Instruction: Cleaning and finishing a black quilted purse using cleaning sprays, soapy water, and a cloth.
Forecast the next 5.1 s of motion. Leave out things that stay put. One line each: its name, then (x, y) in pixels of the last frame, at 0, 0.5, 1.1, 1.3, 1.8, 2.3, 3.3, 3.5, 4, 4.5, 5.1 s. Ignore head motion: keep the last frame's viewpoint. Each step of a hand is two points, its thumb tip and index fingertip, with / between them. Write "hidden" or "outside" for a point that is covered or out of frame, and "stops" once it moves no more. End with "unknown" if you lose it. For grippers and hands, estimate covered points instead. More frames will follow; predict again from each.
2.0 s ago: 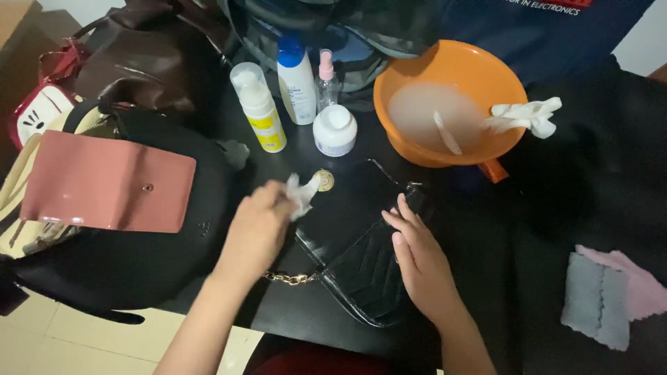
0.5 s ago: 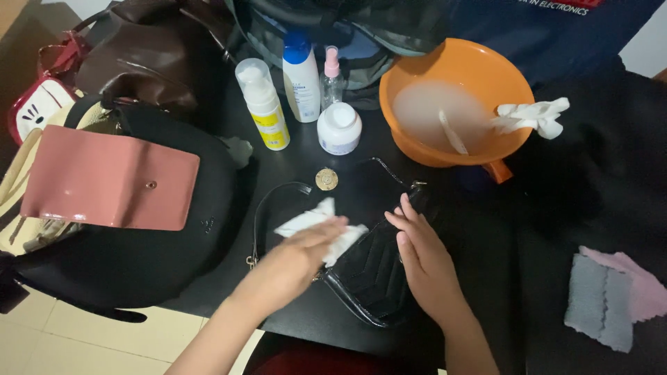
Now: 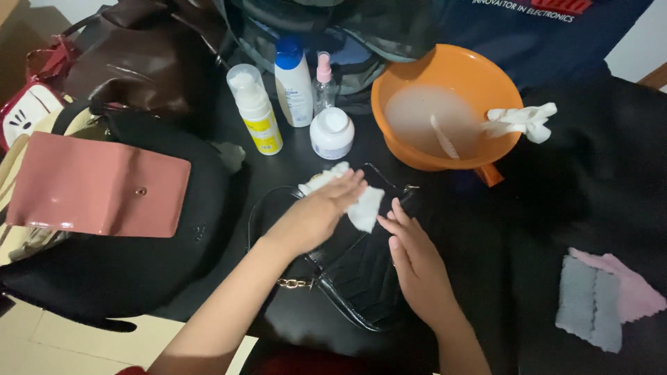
white wiping cloth: (346, 196) (320, 235) (388, 210) (393, 196) (375, 183) (340, 242) (353, 225) (372, 202) (383, 194) (324, 249) (379, 188)
left hand: (340, 208)/(367, 184) (310, 261)/(343, 243) (381, 209)/(402, 211) (376, 198)/(404, 188) (359, 198)/(366, 194) (338, 275)/(356, 254) (341, 252)/(349, 242) (372, 217)/(374, 206) (367, 207)/(390, 198) (299, 269)/(331, 255) (360, 195)/(385, 183)
right hand: (394, 237)/(377, 218) (396, 238)/(388, 206) (410, 236)/(427, 191) (411, 236)/(430, 192) (412, 233)/(420, 195) (413, 233)/(419, 201) (411, 235)/(413, 200) (412, 234)/(416, 199) (410, 233)/(413, 202) (409, 236)/(407, 206) (407, 233)/(400, 208)

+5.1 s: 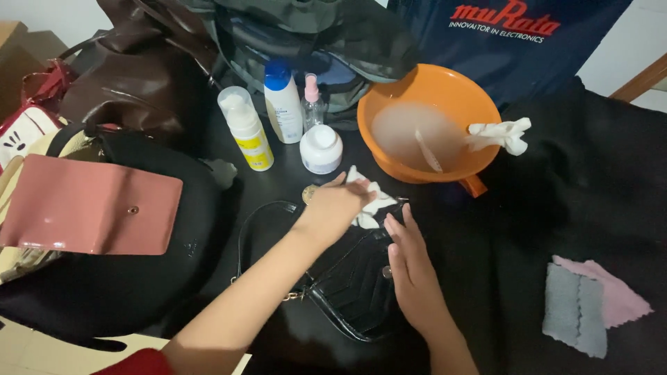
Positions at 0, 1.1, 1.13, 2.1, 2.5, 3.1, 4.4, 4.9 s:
black quilted purse with gold chain: (349, 266) (352, 262) (352, 261) (352, 262) (354, 261) (354, 261) (365, 245) (365, 247)
white wiping cloth: (367, 199) (336, 235) (339, 231) (339, 231) (372, 206) (316, 252) (440, 239) (381, 248)
left hand: (348, 207)/(372, 195) (302, 258)/(349, 232) (303, 252)/(350, 225) (310, 264)/(355, 234) (344, 218)/(386, 197) (291, 273)/(329, 254) (434, 241)/(436, 255) (351, 277)/(384, 253)
right hand: (392, 242)/(385, 218) (388, 245)/(382, 219) (388, 245)/(382, 219) (392, 245)/(385, 219) (424, 242)/(411, 221) (458, 248)/(441, 235) (474, 241)/(459, 226) (447, 256)/(443, 228)

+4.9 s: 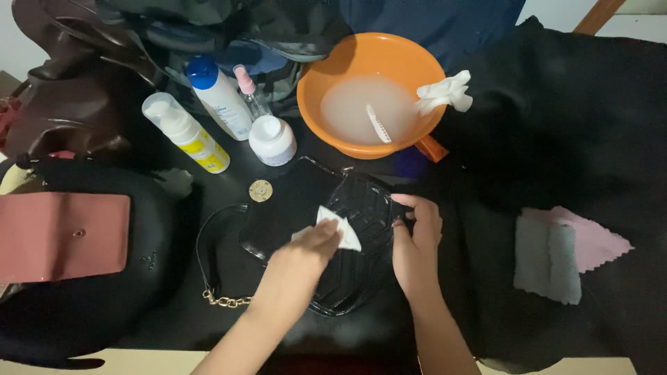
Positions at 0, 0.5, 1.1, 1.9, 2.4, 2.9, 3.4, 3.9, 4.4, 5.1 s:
black quilted purse with gold chain: (328, 231) (327, 232) (324, 230) (326, 238) (323, 231) (320, 227) (328, 241) (323, 233) (314, 226) (322, 235)
white wiping cloth: (336, 230) (321, 282) (365, 264) (325, 217) (337, 283) (378, 245) (354, 198) (322, 290) (384, 245) (314, 240)
left hand: (309, 263)/(338, 234) (304, 313)/(335, 287) (354, 291)/(373, 271) (314, 231)/(328, 222) (332, 313)/(350, 287) (371, 242)/(378, 253) (338, 195)/(345, 194) (301, 309)/(318, 285) (375, 236)/(384, 235) (299, 243)/(303, 239)
right hand: (400, 228)/(392, 200) (398, 227)/(395, 200) (399, 230)/(392, 202) (404, 222)/(394, 204) (405, 223)/(394, 205) (405, 215)/(394, 205) (408, 214)/(395, 205) (406, 214)/(393, 206) (407, 213)/(391, 206) (393, 223)/(388, 203)

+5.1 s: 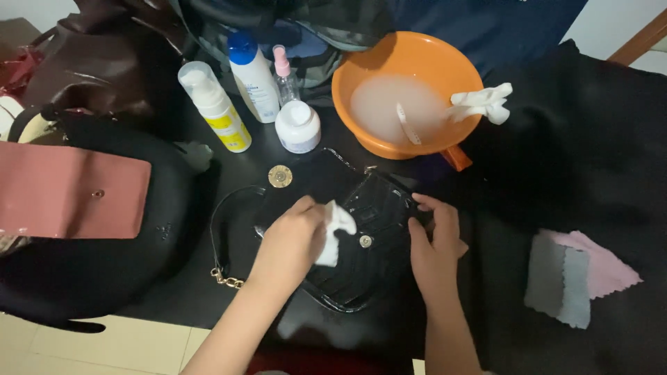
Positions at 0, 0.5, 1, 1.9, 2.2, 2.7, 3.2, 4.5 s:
black quilted purse with gold chain: (342, 227) (337, 223) (332, 222) (326, 240) (298, 239) (300, 246) (291, 240) (278, 252)
white wiping cloth: (333, 230) (369, 287) (411, 224) (308, 230) (345, 302) (368, 210) (375, 267) (305, 316)
left hand: (319, 231)/(323, 228) (345, 292)/(359, 281) (404, 210)/(407, 211) (293, 229)/(283, 228) (331, 291)/(307, 296) (283, 343)/(238, 235) (288, 319)/(242, 227) (285, 325)/(241, 257)
right hand: (416, 224)/(414, 203) (419, 222)/(414, 200) (429, 223)/(420, 202) (406, 241)/(409, 212) (342, 294)/(334, 275) (370, 221)/(361, 200) (370, 288)/(369, 261) (318, 333)/(304, 315)

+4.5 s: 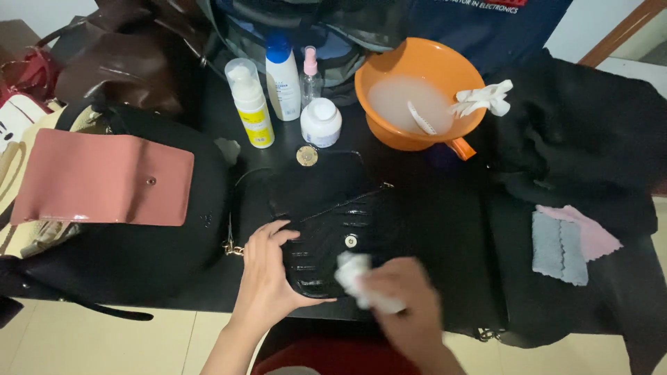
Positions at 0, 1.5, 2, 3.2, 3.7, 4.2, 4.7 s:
black quilted purse with gold chain: (336, 224) (342, 218) (339, 243) (400, 207) stops
white wiping cloth: (362, 281) (417, 234) (394, 274) (347, 267) (267, 140) (257, 142) (261, 149)
left hand: (335, 297)/(295, 234) (287, 255)/(251, 197) (274, 241)/(263, 209) (348, 295)/(353, 261) (243, 148)/(243, 152) (245, 149)/(248, 147) (307, 146)/(301, 125)
right hand: (373, 297)/(363, 279) (408, 220)/(395, 202) (390, 265)/(378, 245) (353, 257)/(350, 228) (407, 257)/(404, 235) (358, 314)/(377, 251) (444, 277)/(444, 243)

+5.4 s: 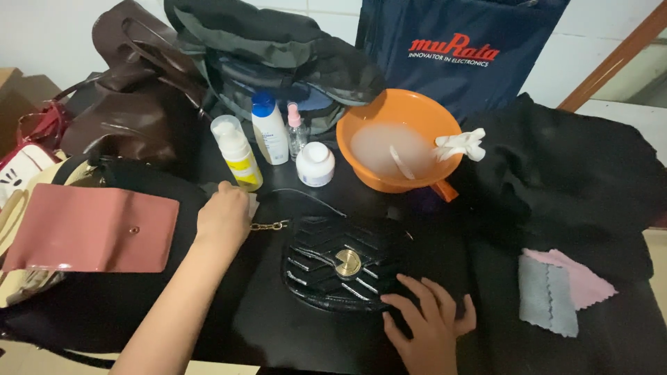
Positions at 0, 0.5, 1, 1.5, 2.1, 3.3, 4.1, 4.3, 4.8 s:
white wiping cloth: (251, 205) (227, 184) (222, 186) stops
clear spray bottle with pink nozzle: (296, 132) (296, 132) hidden hidden (295, 164) hidden (389, 363) (391, 362) (403, 358)
left hand: (241, 216)/(240, 201) (208, 192)/(205, 159) (295, 127)/(298, 72) (298, 132)/(299, 108) (290, 128)/(276, 138) (276, 359)/outside (289, 286)/(254, 266) (289, 287)/(256, 266) (279, 298)/(265, 278)
right hand: (388, 316)/(386, 298) (401, 326)/(403, 312) (421, 327)/(417, 308) (425, 324)/(418, 308) (420, 332)/(449, 313) outside (413, 349)/outside (414, 351)/(363, 373) (349, 360)/(361, 356)

